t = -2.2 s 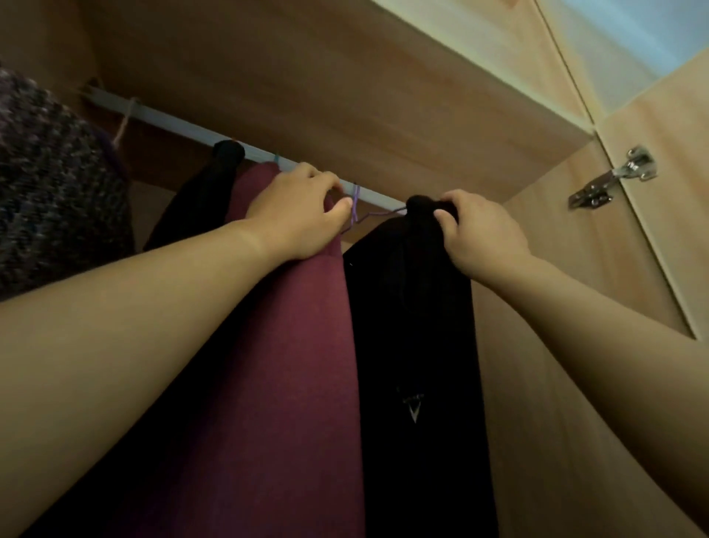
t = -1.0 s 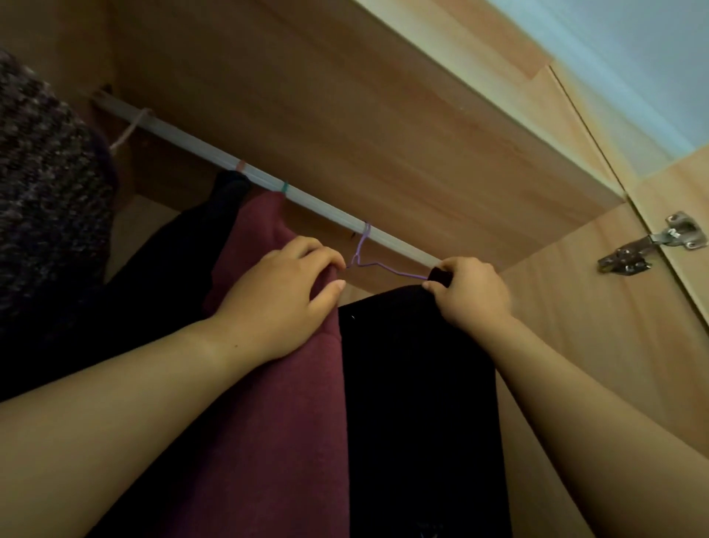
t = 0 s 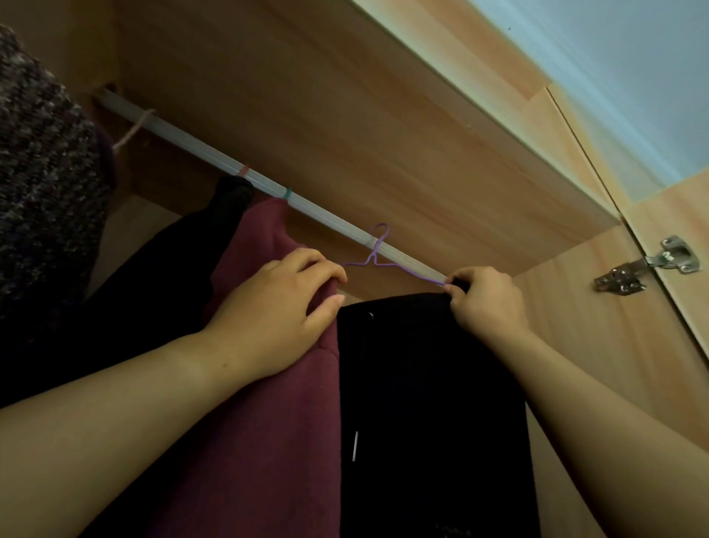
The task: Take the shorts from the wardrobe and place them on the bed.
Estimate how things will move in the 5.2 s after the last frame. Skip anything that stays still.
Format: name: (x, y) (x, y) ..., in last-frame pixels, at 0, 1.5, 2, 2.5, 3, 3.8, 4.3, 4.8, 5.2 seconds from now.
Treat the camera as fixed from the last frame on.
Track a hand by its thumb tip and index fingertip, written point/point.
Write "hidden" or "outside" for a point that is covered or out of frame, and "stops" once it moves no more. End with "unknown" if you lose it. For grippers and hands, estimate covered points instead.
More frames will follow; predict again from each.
left hand: (346, 293)/(351, 272) outside unknown

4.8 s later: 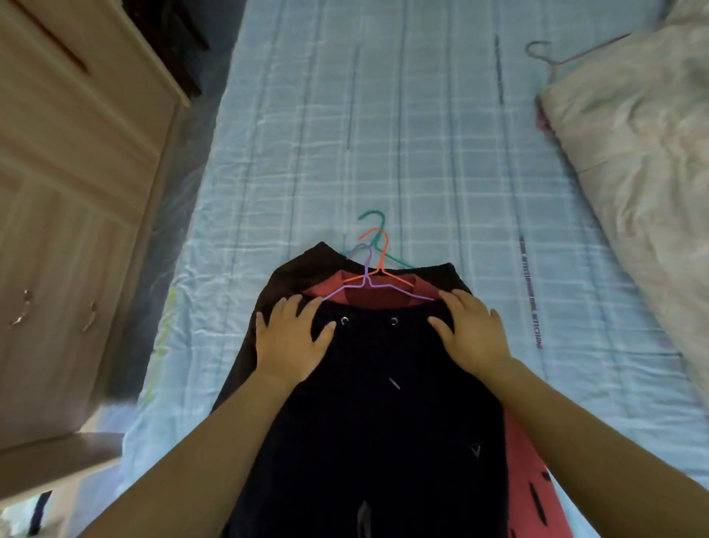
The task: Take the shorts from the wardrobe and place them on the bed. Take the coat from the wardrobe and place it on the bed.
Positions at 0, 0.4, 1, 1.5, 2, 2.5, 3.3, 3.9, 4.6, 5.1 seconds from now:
black drawstring shorts on purple hanger: (382, 416) (378, 439) stops
left hand: (330, 323)/(316, 298) (334, 433)/(314, 379) outside outside unknown
right hand: (434, 316)/(443, 293) (401, 411)/(417, 362) outside outside unknown

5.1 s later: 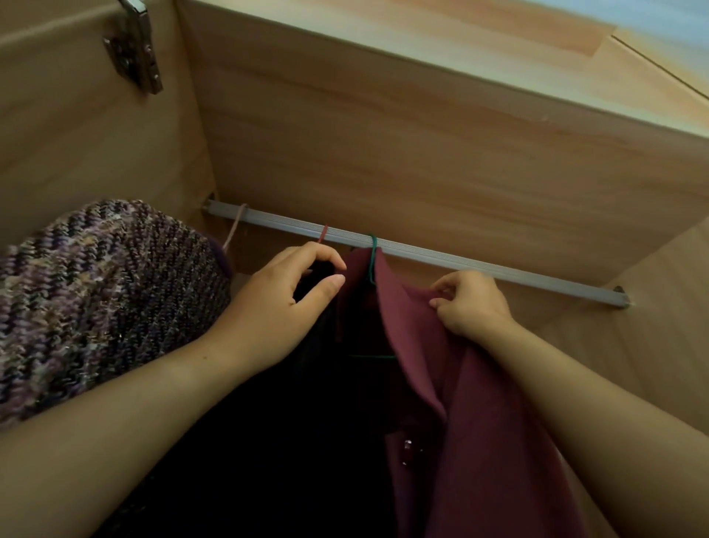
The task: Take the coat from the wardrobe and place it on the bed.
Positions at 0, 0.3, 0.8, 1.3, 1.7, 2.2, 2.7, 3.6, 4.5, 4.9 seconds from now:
maroon coat on teal hanger: (465, 427) (454, 407) (519, 440) outside hidden hidden hidden hidden hidden hidden
left hand: (345, 273)/(353, 267) (334, 274)/(344, 268) (336, 273)/(349, 259) (483, 423)/(452, 332) outside unknown
right hand: (433, 300)/(430, 287) (462, 277)/(456, 261) (537, 287)/(528, 272) outside unknown

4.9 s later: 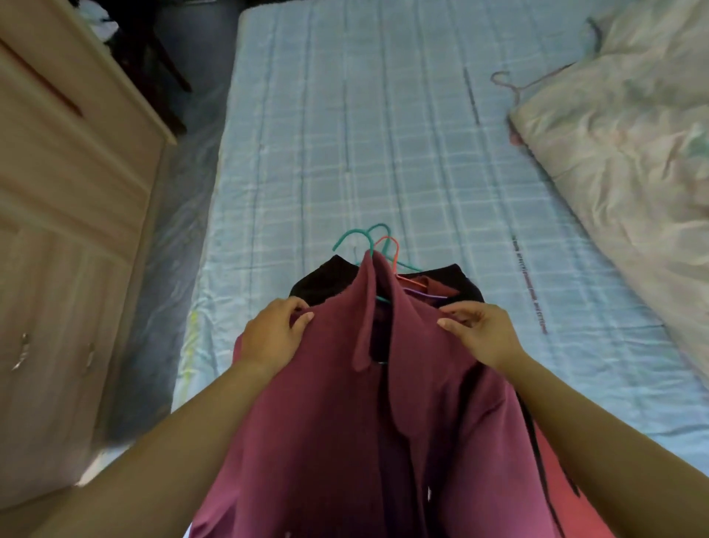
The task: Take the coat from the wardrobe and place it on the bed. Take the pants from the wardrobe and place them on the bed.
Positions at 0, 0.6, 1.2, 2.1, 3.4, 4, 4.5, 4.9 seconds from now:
left hand: (310, 312)/(311, 312) (346, 349)/(329, 317) outside unknown
right hand: (437, 324)/(438, 313) (405, 352)/(410, 314) outside unknown

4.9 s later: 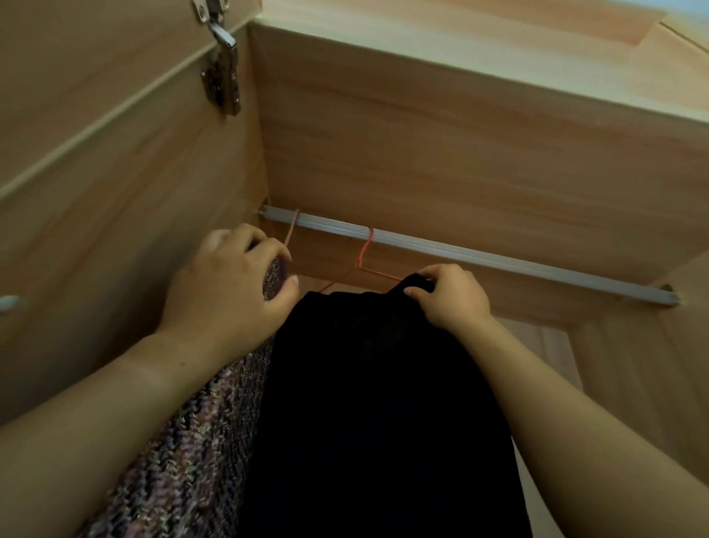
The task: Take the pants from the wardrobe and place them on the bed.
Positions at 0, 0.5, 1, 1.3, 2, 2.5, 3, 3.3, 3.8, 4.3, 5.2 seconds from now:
black pants on orange hanger: (382, 416) (393, 392) (391, 402) (393, 399) (450, 442) outside hidden hidden hidden hidden hidden
left hand: (300, 272)/(290, 256) (280, 279)/(272, 262) (277, 283)/(272, 268) (277, 285)/(272, 271) (301, 293)/(293, 274) (457, 497)/(434, 412) unknown
right hand: (409, 283)/(413, 275) (437, 253)/(436, 246) (425, 278)/(429, 275) (433, 267)/(433, 268) (512, 277)/(513, 270) outside unknown

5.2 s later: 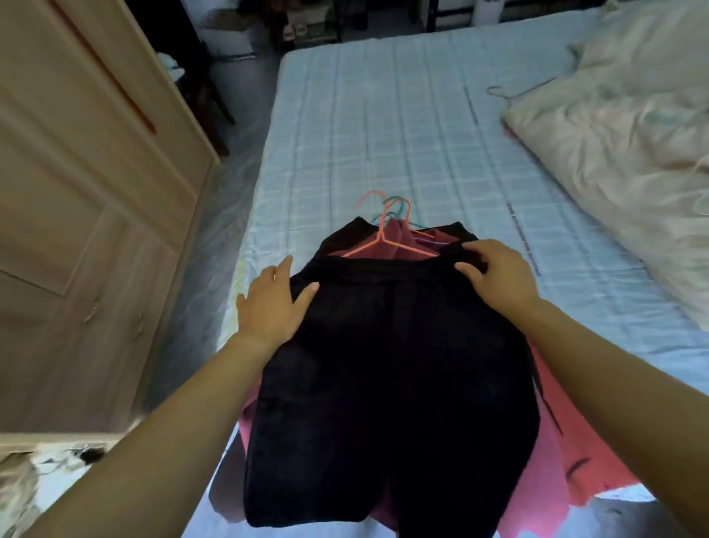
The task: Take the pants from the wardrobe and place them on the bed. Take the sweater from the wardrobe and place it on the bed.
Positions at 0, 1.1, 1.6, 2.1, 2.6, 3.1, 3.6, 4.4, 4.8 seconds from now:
left hand: (312, 281)/(286, 256) outside unknown
right hand: (457, 264)/(463, 247) outside unknown

